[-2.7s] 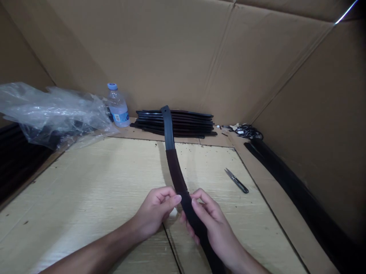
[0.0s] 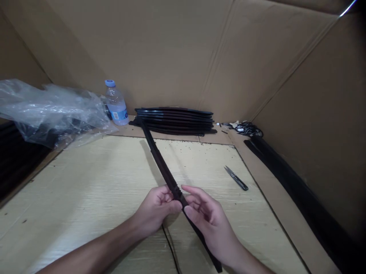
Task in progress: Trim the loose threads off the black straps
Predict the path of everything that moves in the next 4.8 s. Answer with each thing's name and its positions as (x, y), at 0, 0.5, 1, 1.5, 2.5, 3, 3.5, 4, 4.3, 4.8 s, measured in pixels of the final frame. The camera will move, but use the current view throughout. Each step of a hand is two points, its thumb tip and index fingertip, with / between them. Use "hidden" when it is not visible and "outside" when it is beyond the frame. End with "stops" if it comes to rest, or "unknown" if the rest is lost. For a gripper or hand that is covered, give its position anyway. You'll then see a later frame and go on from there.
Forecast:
curved black strap with brown wrapping: (176, 192) (180, 187) (178, 185) (176, 192) (174, 183) (177, 181) (180, 185) (179, 185) (176, 188) (180, 193)
left hand: (183, 205)/(186, 197) (182, 199)/(179, 208) (183, 203)/(182, 210) (183, 204)/(184, 203) (186, 207)/(188, 203) (187, 204)/(186, 206) (186, 202)/(190, 205) (184, 199)/(183, 204) (180, 194)/(174, 197) (180, 198)/(179, 202)
right hand: (185, 206)/(182, 189) (189, 204)/(189, 203) (180, 218)/(180, 201) (185, 209)/(183, 190) (182, 214)/(180, 194) (191, 199)/(191, 206) (192, 196)/(196, 214) (194, 191)/(194, 209) (186, 202)/(184, 196) (184, 213)/(186, 205)

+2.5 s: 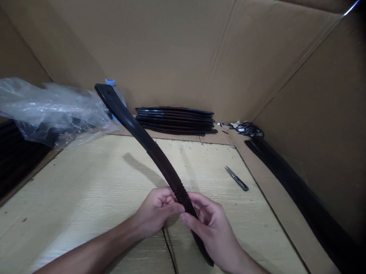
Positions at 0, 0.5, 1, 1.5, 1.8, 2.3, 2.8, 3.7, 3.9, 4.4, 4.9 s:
curved black strap with brown wrapping: (174, 183) (177, 181) (180, 185) (179, 185) (176, 188) (181, 193) (179, 188) (176, 184) stops
left hand: (186, 208)/(188, 203) (187, 204)/(187, 206) (187, 202)/(190, 205) (184, 199)/(184, 204) (180, 194)/(175, 197) (181, 199)/(179, 202) (179, 193)/(174, 198) (176, 185)/(168, 196) (178, 189)/(169, 197) (178, 187)/(168, 197) (179, 193)/(172, 199)
right hand: (182, 214)/(180, 194) (191, 199)/(191, 206) (192, 196)/(196, 215) (195, 191)/(194, 210) (187, 202)/(185, 196) (184, 213)/(186, 206) (181, 210)/(179, 206) (187, 202)/(183, 219) (186, 202)/(179, 216) (185, 202)/(176, 210) (181, 209)/(179, 204)

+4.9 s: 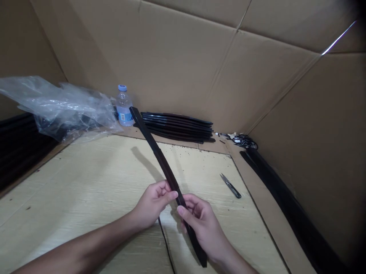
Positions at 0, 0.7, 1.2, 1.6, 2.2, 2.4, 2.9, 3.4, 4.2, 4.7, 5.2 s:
curved black strap with brown wrapping: (174, 186) (179, 193) (180, 193) (178, 193) (183, 193) (181, 191) (175, 189) (182, 192) (181, 194) (180, 195) (177, 185)
left hand: (177, 192)/(170, 198) (183, 201)/(175, 207) (181, 199)/(171, 207) (181, 196)/(174, 205) (182, 198)/(176, 206) (181, 196)/(176, 205) (180, 200)/(182, 197) (182, 201)/(179, 211) (182, 200)/(179, 211) (181, 202)/(178, 208) (183, 202)/(181, 201)
right hand: (179, 207)/(176, 203) (185, 196)/(184, 212) (191, 192)/(184, 211) (184, 198)/(183, 212) (182, 204)/(192, 207) (191, 194)/(192, 208) (182, 206)/(180, 197) (182, 205)/(187, 207) (189, 198)/(190, 208) (178, 214)/(179, 198) (183, 205)/(181, 191)

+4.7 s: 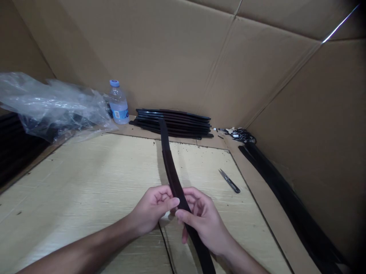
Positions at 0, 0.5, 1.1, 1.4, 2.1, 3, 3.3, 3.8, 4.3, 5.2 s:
curved black strap with brown wrapping: (178, 193) (174, 183) (174, 184) (178, 189) (177, 192) (179, 189) (178, 187) (175, 181) (171, 182) (176, 186)
left hand: (179, 201)/(176, 206) (181, 200)/(179, 199) (179, 197)/(178, 203) (179, 196)/(174, 208) (181, 203)/(180, 204) (181, 204)/(178, 206) (181, 200)/(177, 204) (178, 197)/(173, 202) (180, 201)/(175, 199) (181, 202)/(179, 209)
right hand: (176, 213)/(177, 196) (181, 203)/(178, 189) (179, 207)/(182, 182) (181, 205)/(181, 198) (183, 200)/(177, 203) (184, 201)/(188, 202) (187, 196)/(188, 201) (185, 199)/(184, 201) (176, 211)/(177, 190) (187, 194)/(186, 211)

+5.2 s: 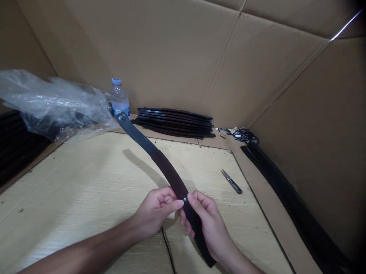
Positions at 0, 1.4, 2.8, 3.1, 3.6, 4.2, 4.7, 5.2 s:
left hand: (183, 202)/(181, 209) (183, 200)/(182, 205) (181, 201)/(175, 204) (181, 201)/(177, 206) (182, 198)/(179, 206) (183, 204)/(177, 202) (184, 204)/(179, 207) (183, 200)/(181, 207)
right hand: (190, 194)/(189, 211) (191, 194)/(192, 207) (176, 212)/(179, 206) (185, 201)/(189, 206) (191, 195)/(190, 210) (177, 215)/(176, 201) (182, 206)/(192, 207) (190, 195)/(191, 212)

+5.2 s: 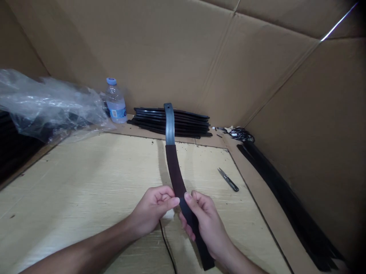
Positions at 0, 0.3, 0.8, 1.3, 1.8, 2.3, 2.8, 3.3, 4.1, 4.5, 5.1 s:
curved black strap with brown wrapping: (179, 187) (178, 183) (178, 173) (171, 153) (167, 154) (170, 156) (170, 156) (169, 156) (167, 151) (168, 157) (169, 160)
thin brown cord: (168, 247) (169, 246) (171, 244) (169, 216) (167, 210) (170, 214) (173, 217) (172, 219) (169, 220) stops
left hand: (181, 199)/(178, 207) (180, 196)/(175, 204) (177, 181)/(170, 190) (168, 155)/(163, 161) (174, 162)/(166, 165) (174, 163)/(164, 168) (171, 161)/(163, 166) (173, 166)/(166, 168) (170, 161)/(166, 166) (173, 166)/(167, 169) (171, 162)/(162, 168)
right hand: (187, 194)/(188, 211) (190, 190)/(188, 206) (190, 180)/(188, 192) (178, 157)/(179, 163) (170, 172)/(171, 166) (180, 157)/(176, 165) (180, 159)/(178, 168) (174, 167)/(174, 165) (178, 165)/(177, 164) (170, 175)/(170, 170) (177, 165)/(177, 168)

